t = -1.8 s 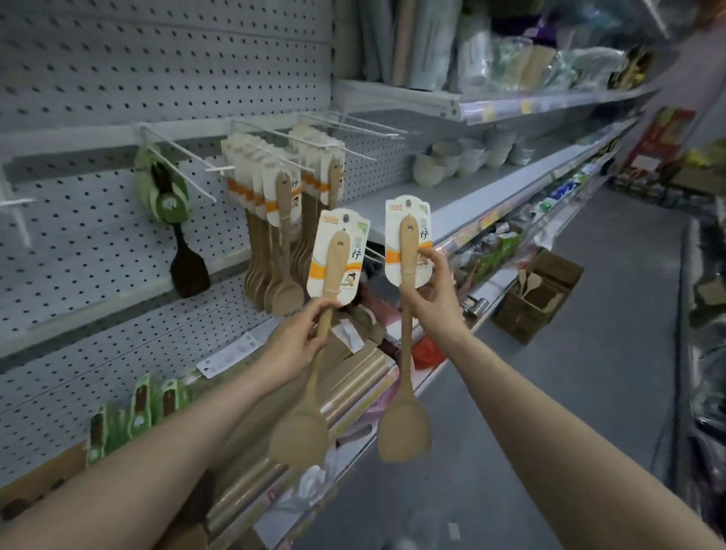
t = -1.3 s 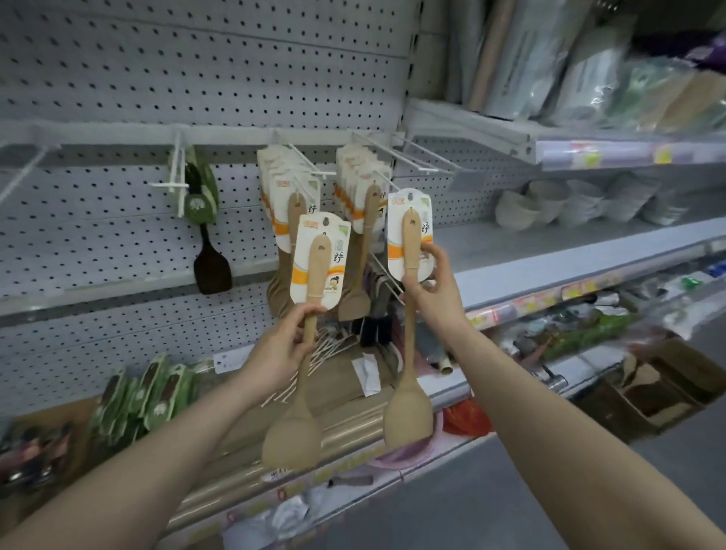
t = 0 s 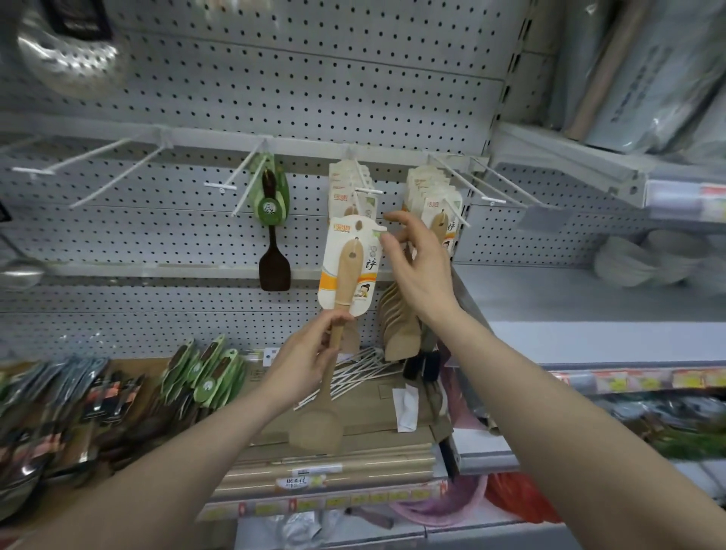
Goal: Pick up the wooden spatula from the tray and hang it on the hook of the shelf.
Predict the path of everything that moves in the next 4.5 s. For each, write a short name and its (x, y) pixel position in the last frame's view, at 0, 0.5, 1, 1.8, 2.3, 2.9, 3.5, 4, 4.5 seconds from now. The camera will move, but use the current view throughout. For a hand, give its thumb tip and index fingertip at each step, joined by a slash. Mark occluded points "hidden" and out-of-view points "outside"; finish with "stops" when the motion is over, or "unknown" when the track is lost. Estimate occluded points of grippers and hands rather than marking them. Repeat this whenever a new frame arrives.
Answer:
wooden spatula with card label: (335, 338) (341, 325) (342, 306) (344, 285) stops
left hand: (334, 352)/(352, 319) (337, 339)/(359, 303) (338, 337)/(354, 289) outside outside outside outside outside outside
right hand: (386, 235)/(384, 218) (380, 223)/(370, 204) (377, 220)/(368, 202) (13, 345)/(22, 309) outside outside outside outside outside

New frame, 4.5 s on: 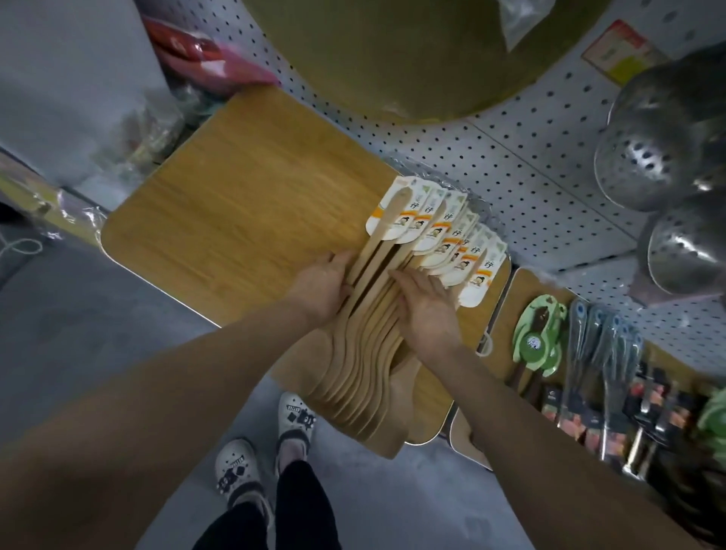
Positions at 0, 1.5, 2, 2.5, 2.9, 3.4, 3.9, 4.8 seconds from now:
wooden spatula with card label: (347, 284) (110, 438) outside outside outside outside outside outside
wooden spatula with card label: (365, 297) (332, 428) outside outside outside outside outside outside
left hand: (346, 283)/(351, 249) (128, 399)/(128, 365) outside outside outside outside outside outside
right hand: (408, 301)/(397, 272) (332, 397)/(353, 327) outside unknown

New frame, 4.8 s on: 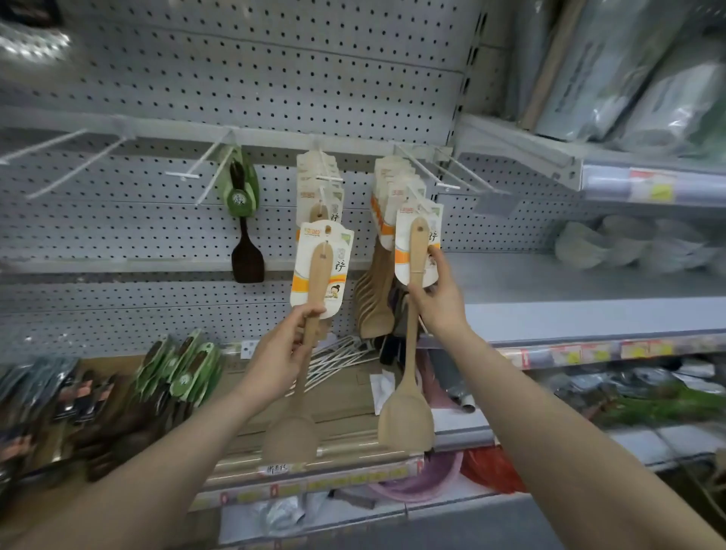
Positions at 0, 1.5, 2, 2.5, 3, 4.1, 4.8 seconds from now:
wooden spatula with card label: (306, 346) (317, 295) (314, 267) (318, 282) stops
wooden spatula with card label: (413, 323) (396, 267) stops
left hand: (310, 344)/(326, 310) (318, 319)/(332, 278) (275, 306)/(277, 268) outside outside outside outside
right hand: (412, 278)/(429, 245) (343, 208)/(336, 187) (345, 225)/(335, 195) (52, 318)/(34, 277) outside outside outside

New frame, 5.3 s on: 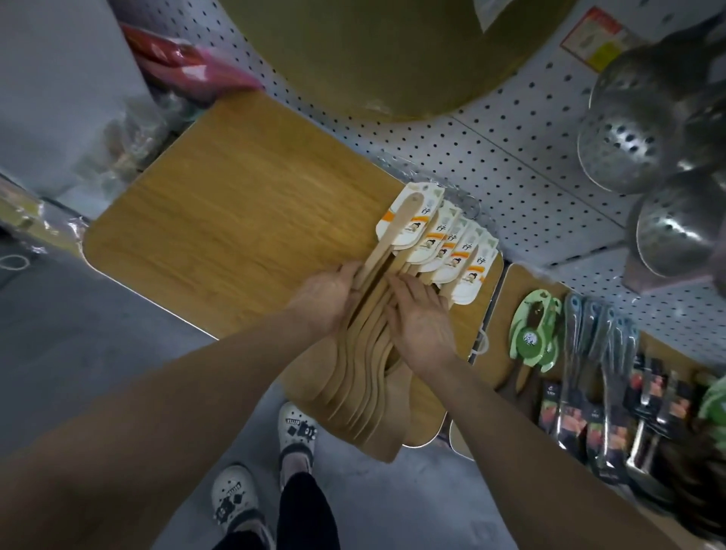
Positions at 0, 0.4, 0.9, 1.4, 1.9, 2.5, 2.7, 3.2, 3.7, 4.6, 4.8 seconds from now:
wooden spatula with card label: (355, 289) (283, 272) (243, 296) (207, 405) outside outside outside outside outside outside outside
wooden spatula with card label: (372, 297) (353, 294) (339, 293) (365, 401) outside outside outside outside outside outside outside
left hand: (354, 289)/(358, 263) (274, 292)/(291, 248) (236, 307)/(252, 291) (194, 422)/(247, 380) outside outside unknown
right hand: (392, 305)/(393, 277) (373, 261)/(381, 238) (343, 259)/(364, 215) (361, 388)/(429, 299) outside unknown

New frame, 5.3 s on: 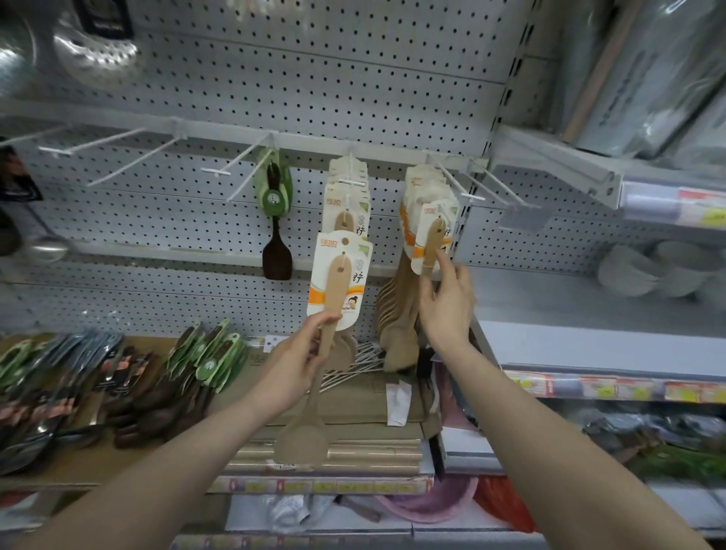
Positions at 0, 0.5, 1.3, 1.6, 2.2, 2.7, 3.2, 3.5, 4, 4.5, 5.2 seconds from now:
wooden spatula with card label: (322, 349) (333, 321) (330, 299) (337, 287) (340, 276) (326, 284) stops
left hand: (324, 357)/(339, 314) (333, 327)/(350, 286) (339, 323)/(347, 270) (336, 320)/(346, 269) (321, 314)/(334, 271) (152, 286)/(148, 239) outside outside outside outside outside
right hand: (427, 273)/(434, 250) (371, 217)/(364, 196) (356, 209)/(350, 189) (359, 199)/(360, 200) (368, 223)/(352, 194) (211, 278)/(200, 239) outside outside outside outside outside

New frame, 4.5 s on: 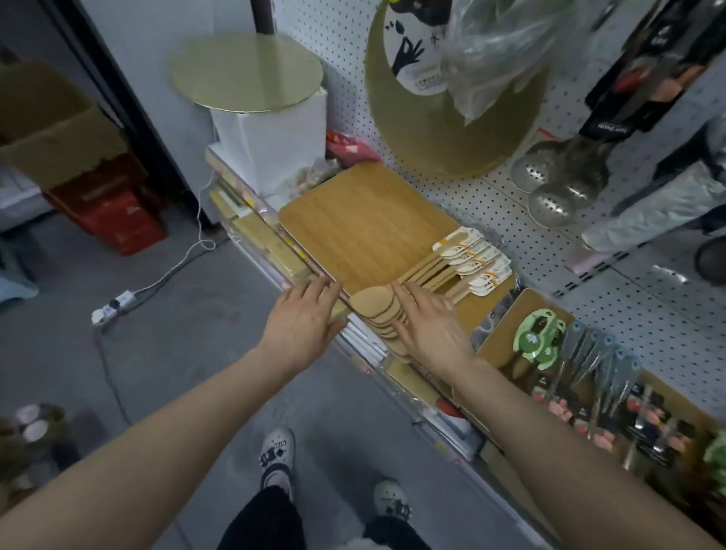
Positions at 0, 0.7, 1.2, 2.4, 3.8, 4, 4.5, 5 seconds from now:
wooden spatula with card label: (414, 270) (414, 270) (398, 267) (332, 255) outside outside outside outside
wooden spatula with card label: (420, 278) (420, 278) (420, 278) (397, 292) hidden hidden hidden hidden
left hand: (344, 321)/(336, 283) (402, 269)/(407, 251) (397, 265)/(410, 246) (329, 258)/(352, 229) unknown
right hand: (392, 322)/(398, 281) (427, 285)/(438, 264) (434, 273)/(441, 260) (411, 263)/(415, 247) unknown

